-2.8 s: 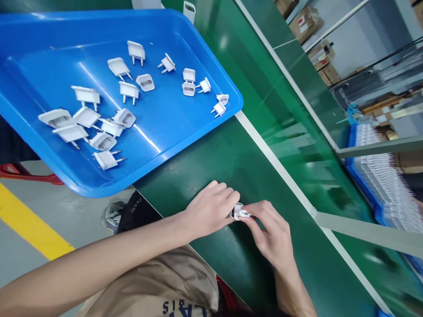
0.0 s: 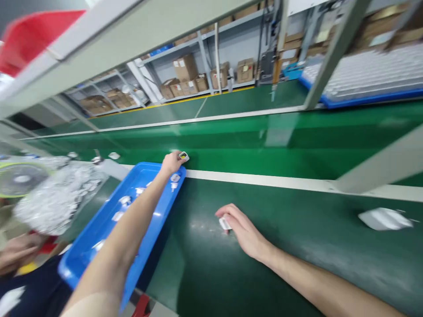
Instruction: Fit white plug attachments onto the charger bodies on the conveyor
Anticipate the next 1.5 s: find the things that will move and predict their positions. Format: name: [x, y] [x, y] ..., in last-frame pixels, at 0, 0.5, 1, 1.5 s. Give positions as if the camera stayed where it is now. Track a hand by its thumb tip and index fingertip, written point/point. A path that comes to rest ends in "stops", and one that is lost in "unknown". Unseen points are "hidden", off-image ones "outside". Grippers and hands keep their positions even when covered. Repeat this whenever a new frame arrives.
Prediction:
white two-pin plug attachment: [225, 224] [217, 240] [217, 241] [220, 242]
white open charger body: [184, 158] [212, 256] [213, 252] [209, 251]
left hand: [186, 151]/[184, 155] [220, 254]/[218, 252] [223, 248]/[216, 250] [225, 250]/[216, 249]
right hand: [221, 213]/[215, 218] [212, 252]/[207, 246] [215, 244]/[216, 240] [217, 244]/[218, 243]

